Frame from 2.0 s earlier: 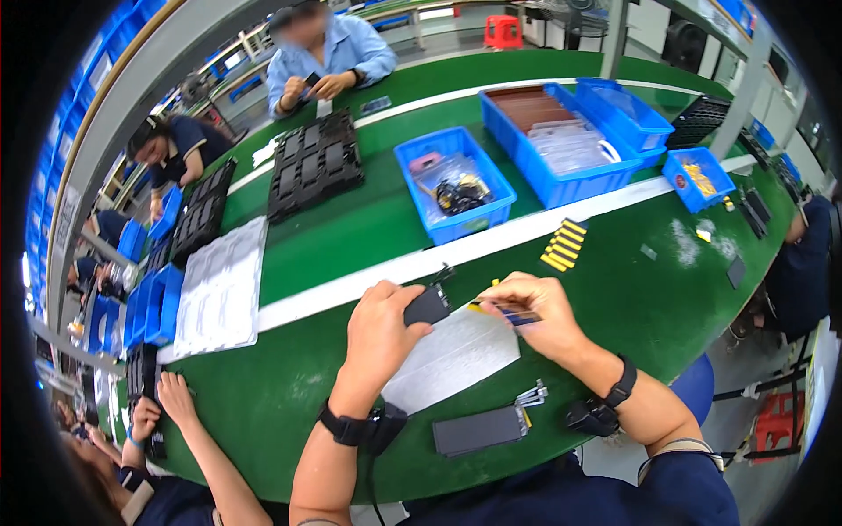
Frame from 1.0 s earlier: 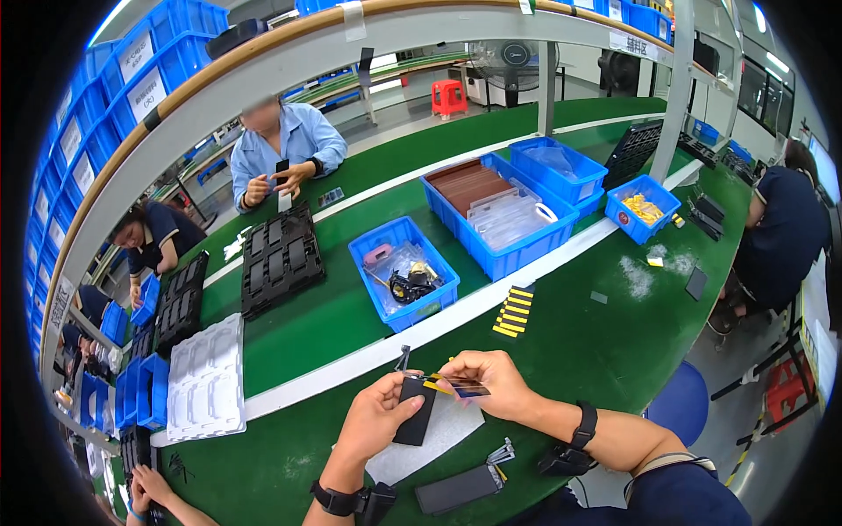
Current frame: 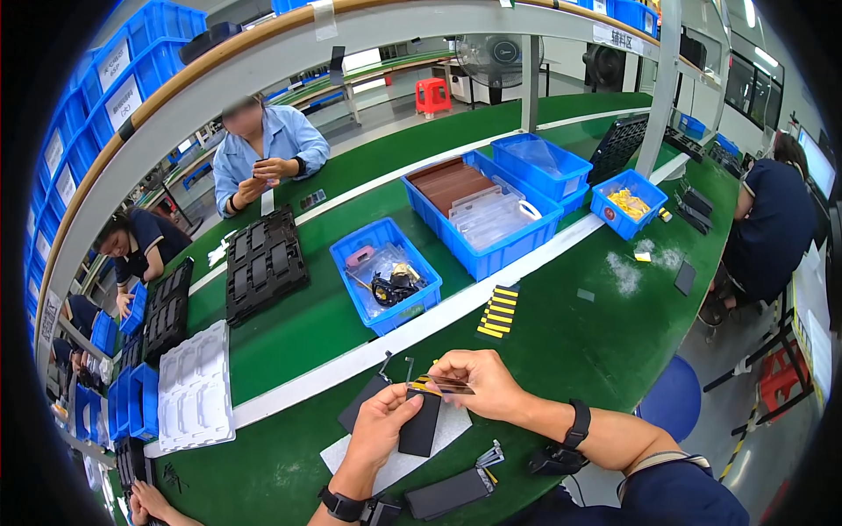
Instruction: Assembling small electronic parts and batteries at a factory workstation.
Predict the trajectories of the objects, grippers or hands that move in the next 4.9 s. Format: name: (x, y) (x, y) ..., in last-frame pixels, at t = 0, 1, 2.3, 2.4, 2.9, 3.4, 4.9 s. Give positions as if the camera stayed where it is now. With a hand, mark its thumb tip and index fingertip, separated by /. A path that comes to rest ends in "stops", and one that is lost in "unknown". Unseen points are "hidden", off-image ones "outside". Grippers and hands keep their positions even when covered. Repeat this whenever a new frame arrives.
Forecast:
yellow and black adhesive strip sheet: (441, 385) (446, 367) (431, 371) (431, 372) (423, 408) (441, 390) (442, 404)
right hand: (435, 389)/(433, 380) (437, 384)/(434, 367) (428, 390)/(433, 374) (432, 392)/(437, 376) (430, 401)/(416, 389) (447, 384)/(429, 368) (440, 393)/(427, 379)

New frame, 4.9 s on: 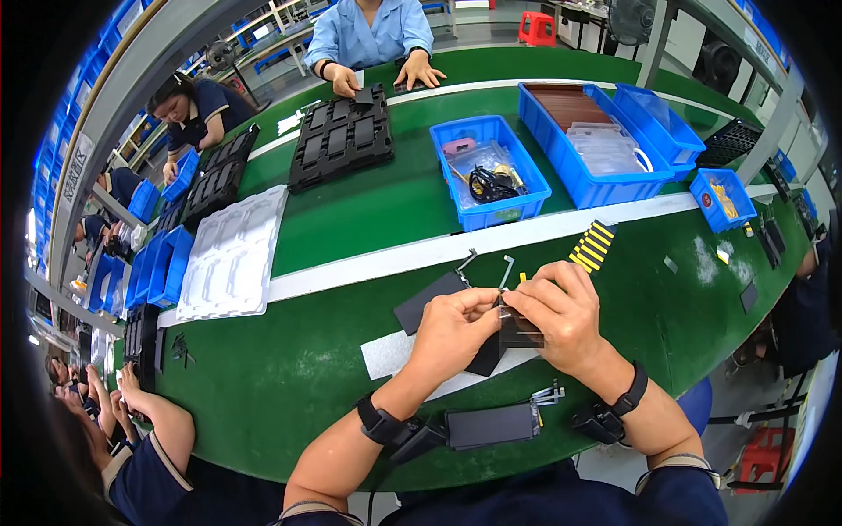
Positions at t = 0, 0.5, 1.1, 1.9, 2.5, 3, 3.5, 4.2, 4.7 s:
black display panel with flex cable: (489, 345) (491, 345) (477, 330) (489, 417) stops
black display panel with flex cable: (429, 301) (429, 301) (429, 301) (429, 301) (433, 300) (437, 299) (437, 295) (479, 327) (488, 328)
yellow and black adhesive strip sheet: (521, 326) (519, 326) (562, 265) (547, 263) (568, 256) (565, 253) (535, 282) (531, 286) (528, 285)
left hand: (494, 312)/(504, 297) (495, 312)/(503, 299) (490, 303)/(493, 298) (518, 288)/(513, 279) (514, 274)/(517, 280) (448, 287)/(436, 261) (457, 310)/(441, 282) (495, 287)/(495, 283) (498, 304)/(497, 293)
right hand: (521, 313)/(516, 293) (520, 303)/(520, 292) (545, 267)/(554, 270) (526, 286)/(527, 269) (543, 262)/(539, 251) (544, 259)/(541, 247) (515, 291)/(513, 282) (516, 296)/(522, 295) (519, 295)/(524, 289)

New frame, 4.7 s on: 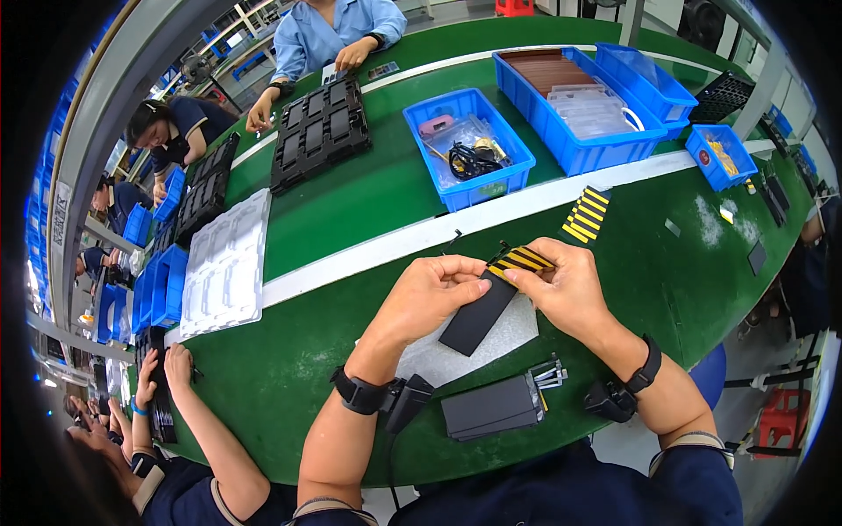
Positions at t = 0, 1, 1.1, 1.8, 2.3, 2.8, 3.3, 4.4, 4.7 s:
yellow and black adhesive strip sheet: (520, 263) (534, 258) (534, 259) (520, 257) (501, 277) (506, 268) (508, 266) (504, 286) (503, 283)
left hand: (489, 286)/(489, 274) (504, 279)/(503, 270) (504, 279)/(503, 269) (494, 274)/(492, 273) (480, 263)/(481, 264) (484, 263)/(484, 257) (491, 271)/(492, 263) (492, 279)/(494, 264) (488, 281)/(493, 265)

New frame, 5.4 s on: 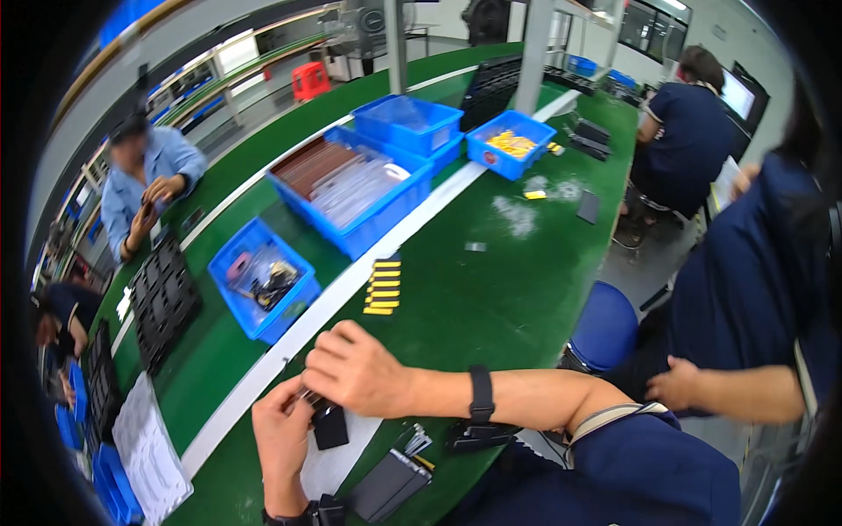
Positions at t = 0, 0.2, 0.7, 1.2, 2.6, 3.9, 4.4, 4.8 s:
black display panel with flex cable: (328, 419) (324, 418) (373, 476) (390, 488) stops
black display panel with flex cable: hidden hidden (283, 415) (283, 415) (284, 411) (336, 417) stops
yellow and black adhesive strip sheet: (316, 397) (319, 407) (347, 336) (346, 333) (353, 313) (344, 362) stops
left hand: (307, 399)/(313, 380) (305, 395)/(306, 381) (386, 456)/(385, 436) (404, 462)/(389, 451) (297, 390)/(270, 369) (339, 396)/(335, 372) (342, 397)/(338, 375) (337, 388)/(337, 374)
right hand: (323, 387)/(322, 377) (325, 392)/(321, 381) (349, 343)/(344, 331) (346, 350)/(340, 335) (339, 323)/(341, 320) (340, 372)/(337, 356) stops

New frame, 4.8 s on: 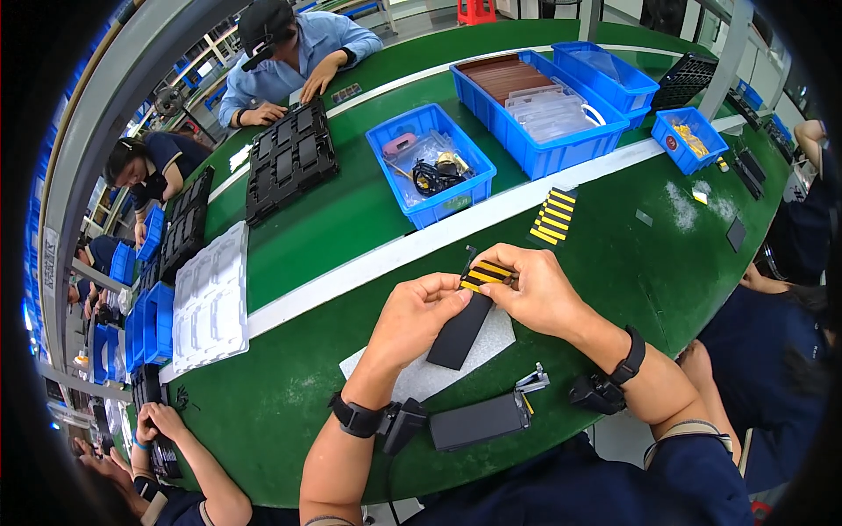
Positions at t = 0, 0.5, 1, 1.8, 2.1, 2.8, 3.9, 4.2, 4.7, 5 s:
black display panel with flex cable: (460, 330) (452, 319) (459, 319) (460, 324) (457, 329) (454, 330) (473, 399) (477, 415) stops
yellow and black adhesive strip sheet: (488, 276) (461, 283) (470, 277) (470, 291) (461, 299) (458, 298) (514, 246) (515, 244) (488, 276) (489, 285)
left hand: (470, 298)/(471, 285) (451, 274)/(459, 271) (461, 279)/(454, 266) (464, 291)/(466, 276) (457, 297)/(460, 282) (455, 295)/(455, 283) (499, 379)/(505, 351) (505, 395)/(507, 364) (463, 290)/(464, 287) (465, 292)/(472, 294)
right hand: (485, 285)/(480, 265) (484, 289)/(472, 274) (487, 278)/(482, 267) (482, 281)/(476, 273) (475, 293)/(472, 279) (469, 295)/(469, 280) (504, 262)/(512, 253) (507, 260)/(509, 241) (479, 297)/(478, 282) (483, 285)/(487, 278)

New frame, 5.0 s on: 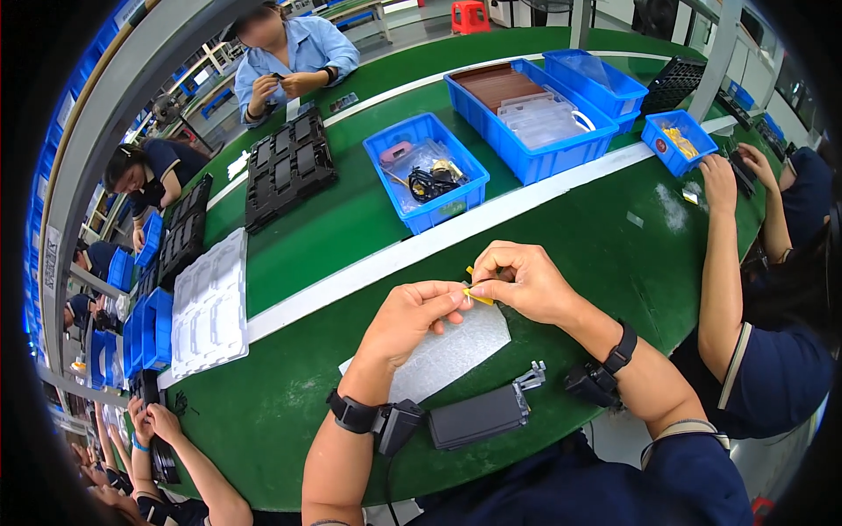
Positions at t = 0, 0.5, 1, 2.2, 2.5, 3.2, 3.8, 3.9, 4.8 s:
yellow and black adhesive strip sheet: (484, 288) (486, 252) (593, 180) (688, 200) (694, 197) (698, 181) (694, 146) (699, 146) (683, 133)
left hand: (460, 295)/(467, 297) (460, 285)/(465, 281) (454, 284)/(453, 269) (447, 277)/(447, 274) stops
right hand: (478, 288)/(482, 281) (489, 246)/(484, 245) (586, 176)/(582, 167) (673, 191)/(672, 192) (685, 187)/(684, 187) (688, 181)/(695, 171) (677, 141)/(697, 124) (677, 142)/(704, 122) (588, 192)/(611, 128)

